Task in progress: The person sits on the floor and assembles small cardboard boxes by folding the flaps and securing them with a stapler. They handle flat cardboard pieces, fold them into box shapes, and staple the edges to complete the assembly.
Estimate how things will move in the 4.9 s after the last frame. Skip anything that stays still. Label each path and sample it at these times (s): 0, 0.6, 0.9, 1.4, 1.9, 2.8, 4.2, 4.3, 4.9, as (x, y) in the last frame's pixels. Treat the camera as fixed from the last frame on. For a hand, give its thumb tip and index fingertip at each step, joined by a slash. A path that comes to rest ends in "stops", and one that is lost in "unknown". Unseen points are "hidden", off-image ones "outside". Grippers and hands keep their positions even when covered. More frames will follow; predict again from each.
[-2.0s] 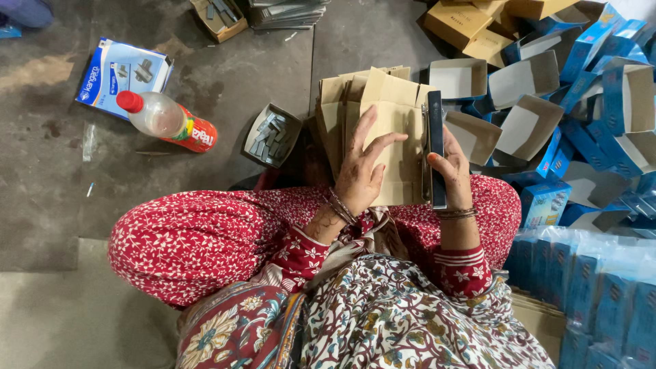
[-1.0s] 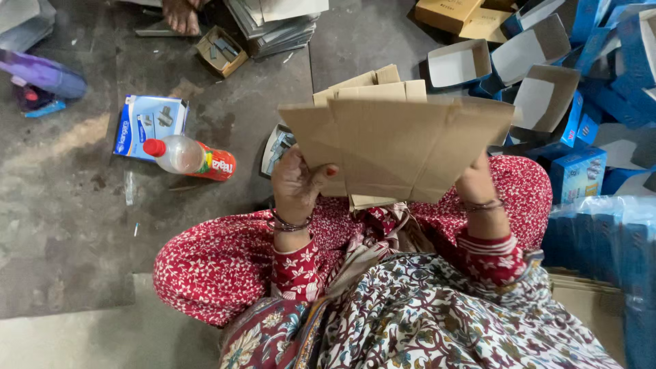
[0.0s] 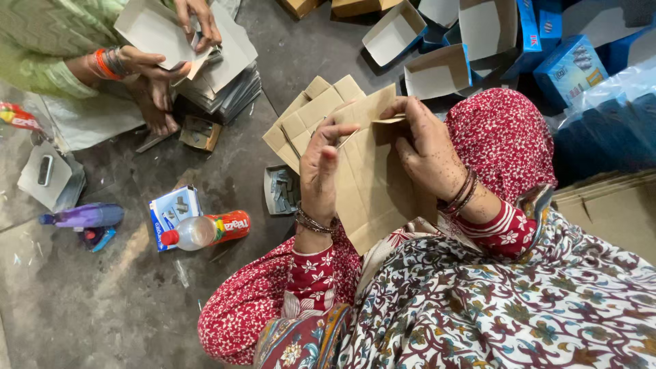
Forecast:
metal plier stapler: (319, 131) (319, 131) (319, 131) (319, 131) (319, 131) (357, 147) (403, 208) (404, 208) (402, 203)
brown cardboard box blank: (377, 174) (364, 172) (363, 177) (361, 184) (368, 198) (306, 206) (323, 200) (330, 200) (346, 200)
left hand: (326, 153)/(352, 128) (331, 153)/(311, 134) (324, 162)/(333, 132) (335, 162)/(336, 148) (322, 165)/(356, 139) (251, 197)/(280, 155) (325, 249)/(326, 193) (339, 253)/(333, 198) (358, 267)/(353, 191)
right hand: (402, 138)/(390, 114) (358, 167)/(370, 107) (360, 168)/(374, 99) (354, 172)/(369, 148) (351, 150)/(360, 140) (372, 172)/(372, 122) (449, 258)/(409, 216) (450, 260)/(411, 216) (419, 252)/(402, 237)

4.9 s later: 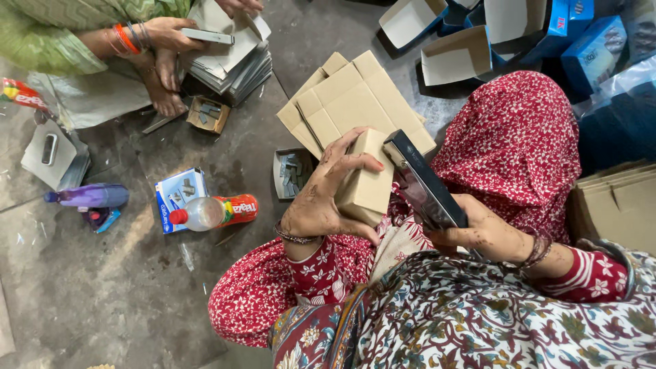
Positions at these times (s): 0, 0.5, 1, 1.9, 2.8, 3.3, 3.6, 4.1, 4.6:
metal plier stapler: (422, 184) (433, 189) (420, 192) (410, 228) (410, 229) (409, 237) (406, 233) (418, 228) (417, 223)
brown cardboard box blank: (367, 176) (363, 179) (352, 174) (348, 179) (347, 178) (353, 184) (355, 183) (350, 180) (315, 179)
left hand: (374, 244)/(375, 167) (377, 233)/(370, 166) (370, 223)/(354, 162) (367, 230)/(355, 172) (369, 232)/(353, 172) (371, 241)/(359, 183) (374, 241)/(365, 187) (371, 233)/(356, 177) (346, 228)/(320, 177)
right hand: (436, 237)/(418, 221) (461, 248)/(417, 214) (443, 242)/(423, 219) (428, 273)/(394, 224) (431, 275)/(396, 224) (430, 274)/(398, 234) (410, 269)/(415, 261) (438, 274)/(413, 252) (442, 277)/(403, 250)

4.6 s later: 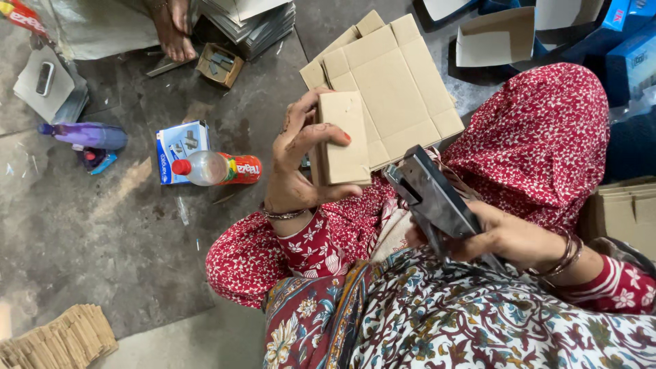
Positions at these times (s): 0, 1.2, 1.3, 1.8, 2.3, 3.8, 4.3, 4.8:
metal plier stapler: (435, 201) (429, 202) (449, 185) (385, 90) hidden (402, 98) stops
brown cardboard box blank: (341, 138) (364, 148) (335, 137) (313, 128) (357, 107) (400, 192) (404, 209) (533, 179)
left hand: (368, 195)/(348, 137) (380, 208)/(370, 153) (361, 206)/(342, 144) (346, 189)/(276, 115) (355, 186)/(304, 121) (426, 168)/(420, 137) (432, 169)/(429, 132) (472, 162)/(462, 128)
right hand: (454, 258)/(415, 227) (428, 245)/(413, 213) (440, 240)/(415, 199) (396, 130)/(405, 66) (421, 119)/(398, 80) (426, 189)/(423, 172) (439, 203)/(437, 184) (592, 151)/(583, 121)

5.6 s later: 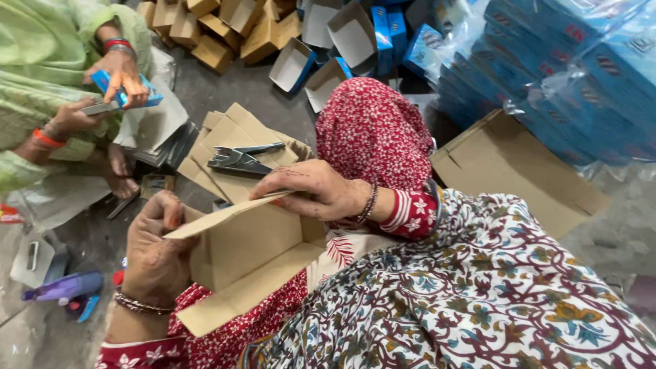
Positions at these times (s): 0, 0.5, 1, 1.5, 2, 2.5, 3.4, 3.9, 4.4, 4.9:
brown cardboard box blank: (251, 256) (207, 188) (241, 150) (239, 179) (179, 143) (176, 123) (205, 135) (232, 170) (223, 174) (244, 200)
left hand: (197, 224)/(177, 221) (181, 238)/(160, 165) (203, 182)/(127, 106) (213, 166)/(196, 127) (167, 136)/(157, 91) (171, 112)/(155, 81) (190, 100)/(171, 72) (220, 134)/(199, 112) (195, 157)/(214, 137) (222, 156)/(226, 137)
right hand: (279, 201)/(258, 191) (258, 165)/(238, 142) (280, 155)/(277, 122) (327, 171)/(328, 140) (391, 159)/(391, 126) (381, 152)/(383, 127) (349, 175)/(357, 149) (244, 153)/(255, 105) (244, 145)/(230, 128) (240, 174)/(247, 149)

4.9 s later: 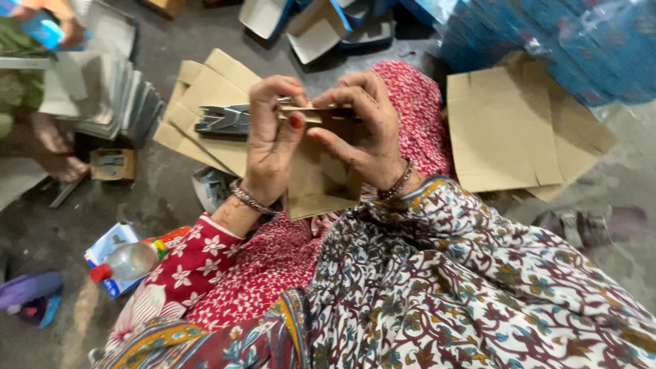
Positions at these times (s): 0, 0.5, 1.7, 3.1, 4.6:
metal plier stapler: (228, 121) (228, 121) (321, 106) (369, 185) (360, 200)
brown cardboard box blank: (324, 164) (318, 157) (274, 150) (298, 158) (314, 158)
left hand: (301, 112)/(298, 87) (267, 132)/(301, 105) (242, 181)/(248, 105) (314, 214)/(315, 153) (319, 196)/(316, 147)
right hand: (312, 134)/(323, 101) (296, 110)/(304, 105) (342, 122)/(316, 125) (386, 232)/(355, 221) (376, 239)/(355, 221)

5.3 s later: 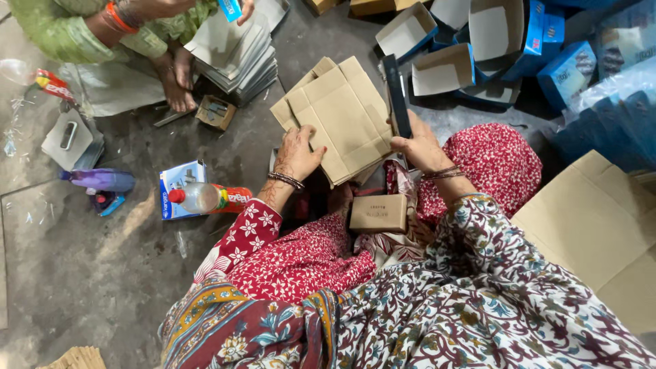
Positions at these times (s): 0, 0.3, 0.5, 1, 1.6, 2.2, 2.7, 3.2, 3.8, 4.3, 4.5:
metal plier stapler: (397, 99) (393, 96) (413, 107) (357, 80) (330, 95) (305, 110) (305, 110) (305, 110) (363, 125) (431, 183) (415, 192)
brown cardboard box blank: (343, 118) (333, 117) (331, 117) (245, 74) (343, 129) (331, 170) (336, 172) (317, 174) (297, 156) (329, 141) (341, 149)
left hand: (324, 149)/(312, 130) (327, 145)/(313, 127) (328, 147)/(307, 120) (213, 82)/(186, 60) (313, 119)/(304, 78) (324, 112)/(328, 99) (318, 135)/(337, 88) (302, 145)/(341, 106) (287, 151)/(305, 103) (334, 178)/(345, 122) (352, 198)/(358, 139)
right hand: (392, 142)/(391, 117) (393, 139)/(386, 119) (411, 139)/(394, 124) (363, 125)/(368, 93) (406, 90)/(415, 46) (385, 128)/(379, 96) (358, 120)/(369, 113) (334, 122)/(339, 113) (351, 146)/(365, 110) (446, 243)/(398, 196) (428, 247)/(393, 222)

